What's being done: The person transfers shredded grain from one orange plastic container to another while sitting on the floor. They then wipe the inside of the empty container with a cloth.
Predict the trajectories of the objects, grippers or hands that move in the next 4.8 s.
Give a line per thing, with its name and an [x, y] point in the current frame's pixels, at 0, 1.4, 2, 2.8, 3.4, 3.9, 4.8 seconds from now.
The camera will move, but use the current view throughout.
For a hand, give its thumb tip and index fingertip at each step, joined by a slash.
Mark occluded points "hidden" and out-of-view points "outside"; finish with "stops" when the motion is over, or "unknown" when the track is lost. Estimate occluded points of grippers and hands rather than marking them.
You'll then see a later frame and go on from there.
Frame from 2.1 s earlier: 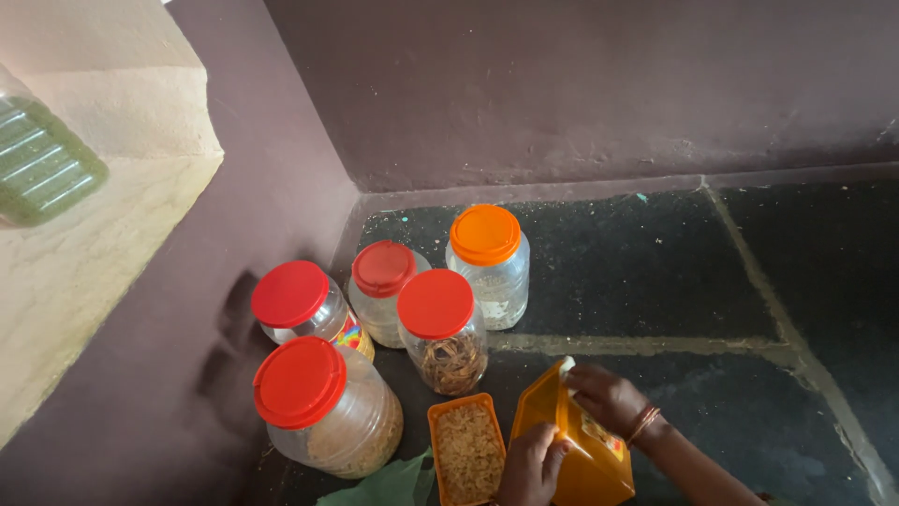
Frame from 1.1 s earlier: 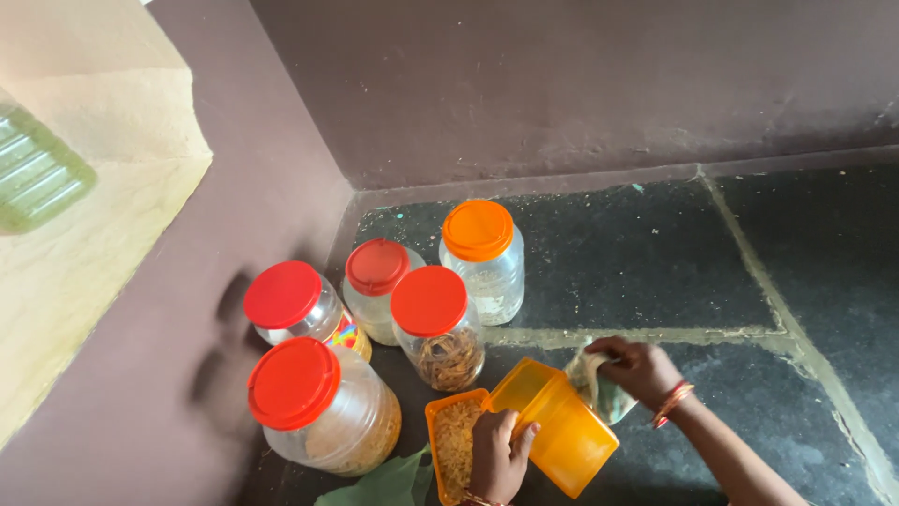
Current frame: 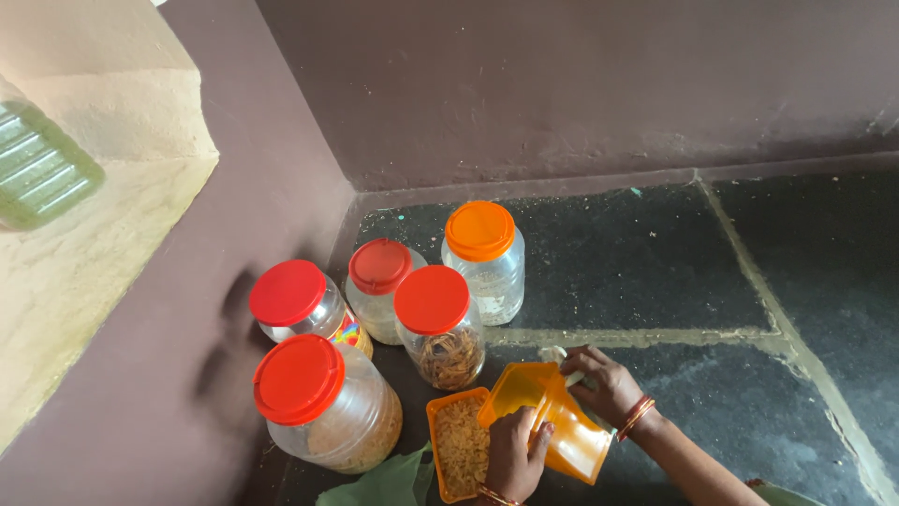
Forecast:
large orange plastic container: [548, 419] [536, 410] [566, 412] [543, 419] [547, 404] [558, 413] [572, 429]
pale green and white cloth: [565, 365] [591, 437] [629, 427] [595, 412] [592, 437] [597, 399] [627, 407]
left hand: [551, 426]/[539, 419] [576, 458]/[568, 425] [556, 440]/[551, 425] [566, 439]/[553, 412] [563, 467]/[561, 444] [571, 461]/[558, 436] [531, 425]/[527, 437]
right hand: [570, 389]/[565, 370] [565, 413]/[575, 391] [598, 386]/[599, 372] [565, 407]/[568, 391] [560, 436]/[562, 413] [586, 362]/[585, 350] [599, 382]/[584, 366]

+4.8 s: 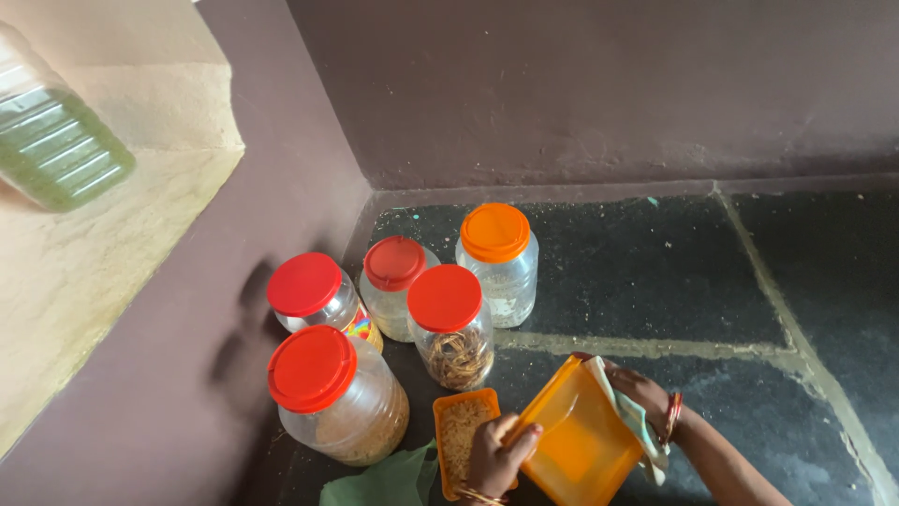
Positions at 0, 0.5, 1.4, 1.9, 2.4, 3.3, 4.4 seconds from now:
large orange plastic container: [576, 433] [569, 420] [560, 419] [552, 424] [556, 421] [561, 411] [556, 421]
pale green and white cloth: [632, 415] [640, 412] [605, 382] [572, 380] [581, 374] [596, 410] [585, 378]
left hand: [535, 427]/[531, 439] [497, 412]/[503, 410] [560, 415]/[519, 387] [539, 418]/[528, 402] [533, 415]/[519, 398] [530, 387]/[522, 367] [522, 408]/[515, 390]
right hand: [605, 388]/[590, 372] [614, 373]/[587, 362] [610, 349]/[612, 333] [541, 417]/[524, 396] [532, 375]/[522, 359] [555, 427]/[540, 399] [547, 390]/[529, 357]

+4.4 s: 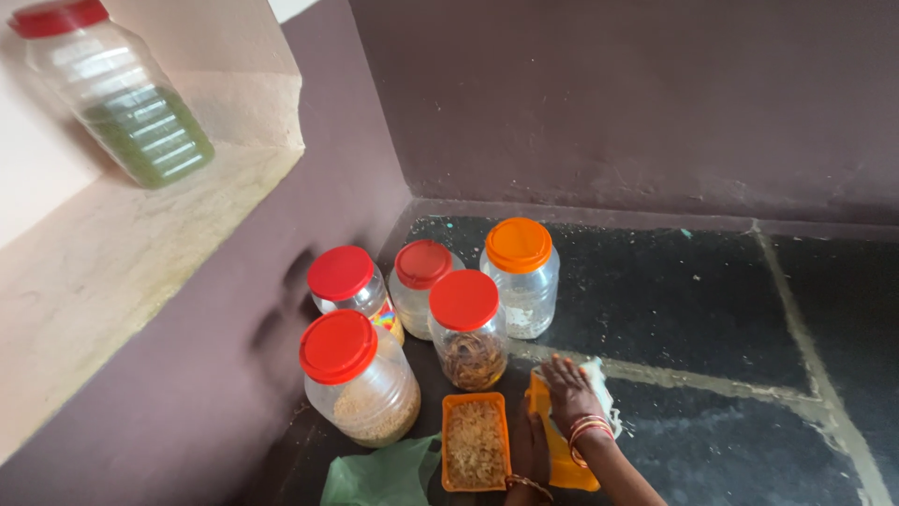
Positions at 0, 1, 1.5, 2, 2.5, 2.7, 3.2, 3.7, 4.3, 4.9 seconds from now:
large orange plastic container: [565, 429] [561, 433] [573, 421] [565, 418] [571, 427] [571, 436] [577, 423] [592, 432] [568, 424] [624, 409]
pale green and white cloth: [597, 391] [522, 383] [545, 367] [543, 372] [549, 400] [553, 398] [532, 391] [546, 417] [526, 417] [581, 420]
left hand: [532, 411]/[528, 395] [522, 396]/[509, 362] [552, 373]/[536, 366] [548, 379]/[537, 373] [547, 406]/[538, 395] [550, 401]/[544, 397] [544, 408]/[521, 385] [562, 457]/[553, 428] [551, 431]/[539, 414] [583, 436]/[578, 399]
right hand: [559, 397]/[545, 364] [568, 441]/[575, 377] [555, 457]/[561, 375] [551, 451]/[560, 374] [580, 472]/[576, 386] [587, 484]/[574, 393] [573, 481]/[556, 382] [575, 481]/[566, 386] [572, 459]/[600, 367] [628, 451]/[689, 376]

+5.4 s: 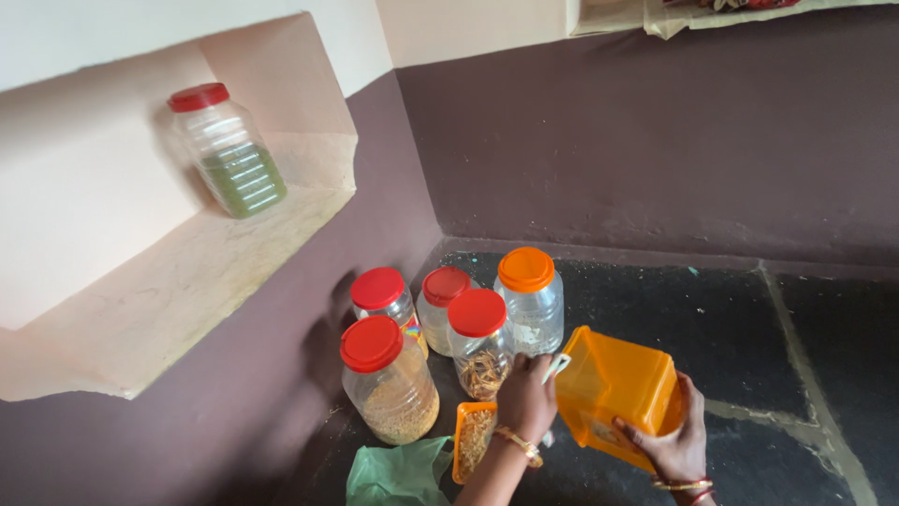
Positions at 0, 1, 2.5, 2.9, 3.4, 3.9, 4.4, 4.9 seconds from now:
large orange plastic container: [618, 398] [652, 392] [641, 439] [649, 445] [665, 439] [633, 432] [635, 431] [614, 450]
pale green and white cloth: [556, 370] [582, 407] [605, 404] [614, 414] [667, 431] [652, 401] [633, 395] hidden
left hand: [553, 373]/[552, 358] [574, 420]/[577, 394] [678, 458]/[684, 425] [666, 444]/[663, 413] [660, 415]/[646, 390] [689, 446]/[694, 417] [684, 428]/[672, 391] [667, 454]/[669, 433]
right hand: [618, 423]/[676, 376] [705, 386]/[698, 380] [715, 409]/[670, 390] [730, 405]/[685, 397] [748, 418]/[692, 390] [715, 402]/[679, 391] [715, 403]/[672, 392] [678, 409]/[645, 401]

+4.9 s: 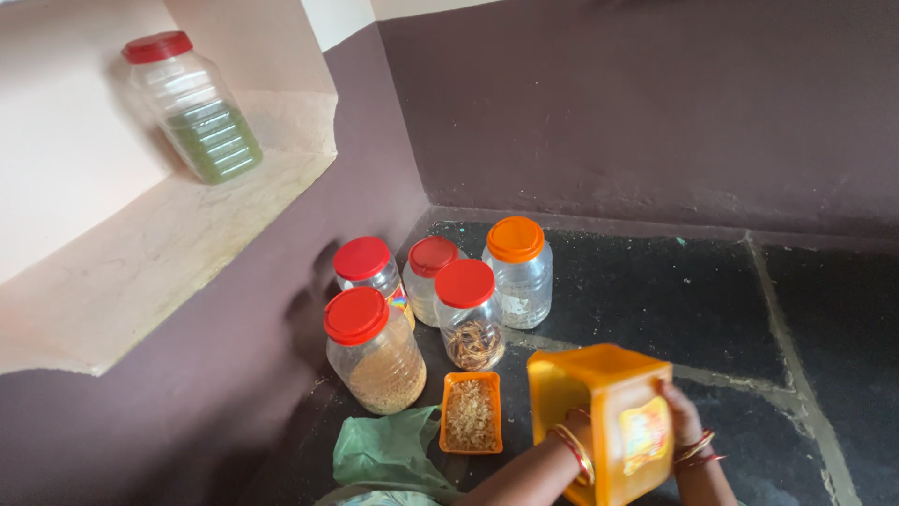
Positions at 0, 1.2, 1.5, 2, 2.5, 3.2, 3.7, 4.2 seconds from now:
large orange plastic container: [601, 422] [599, 394] [593, 392] [618, 374] [617, 376] [615, 368] [607, 374] [635, 354]
pale green and white cloth: hidden [637, 426] [626, 433] [648, 430] [648, 435] [648, 443] hidden hidden
left hand: [654, 426]/[656, 406] [646, 396]/[650, 383] [652, 390]/[646, 373] [661, 387]/[664, 370] [661, 387]/[645, 359] [642, 381]/[651, 371] [660, 392]/[635, 363] [697, 425]/[688, 385]
right hand: [666, 382]/[633, 374] [690, 367]/[643, 359] [674, 364]/[627, 359] [691, 384]/[652, 366] [704, 378]/[654, 365] [688, 373]/[654, 362] [677, 373]/[639, 367] [707, 373]/[672, 356]

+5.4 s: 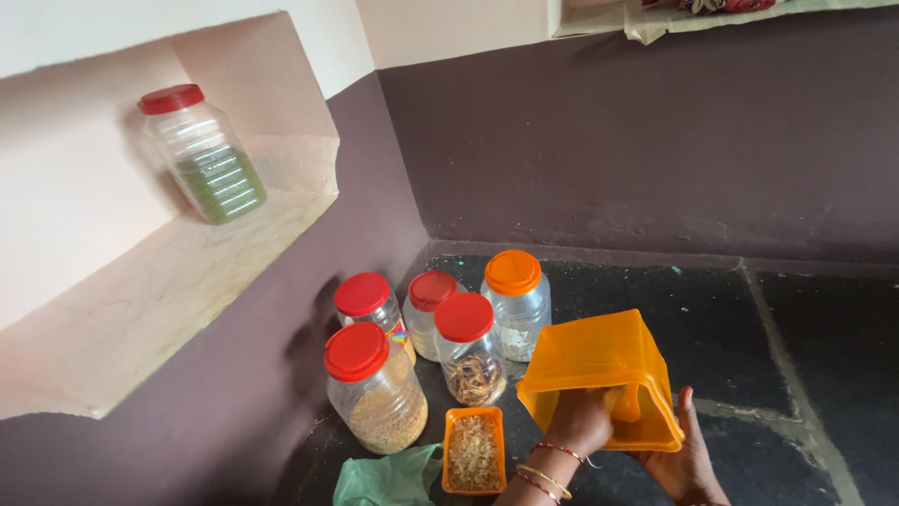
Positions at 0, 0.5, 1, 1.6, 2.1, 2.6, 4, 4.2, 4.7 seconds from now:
large orange plastic container: [601, 382] [576, 370] [608, 396] [592, 400] [606, 392] [645, 392] [674, 380] [667, 388] [641, 394]
pale green and white cloth: hidden hidden hidden hidden [579, 434] [656, 493] [646, 420] [672, 458] [619, 454]
left hand: [609, 405]/[625, 380] [597, 383]/[601, 375] [655, 423]/[645, 402] [624, 423]/[627, 419] [556, 388]/[579, 376] [660, 472]/[671, 440] [639, 398]/[609, 364] [695, 447]/[673, 409] [618, 482]/[630, 457]
right hand: [690, 394]/[634, 390] [638, 403]/[599, 404] [676, 407]/[642, 400] [661, 410]/[631, 406] [674, 411]/[638, 397] [715, 417]/[682, 399] [710, 418]/[685, 395] [694, 413]/[660, 397] [706, 408]/[667, 392]

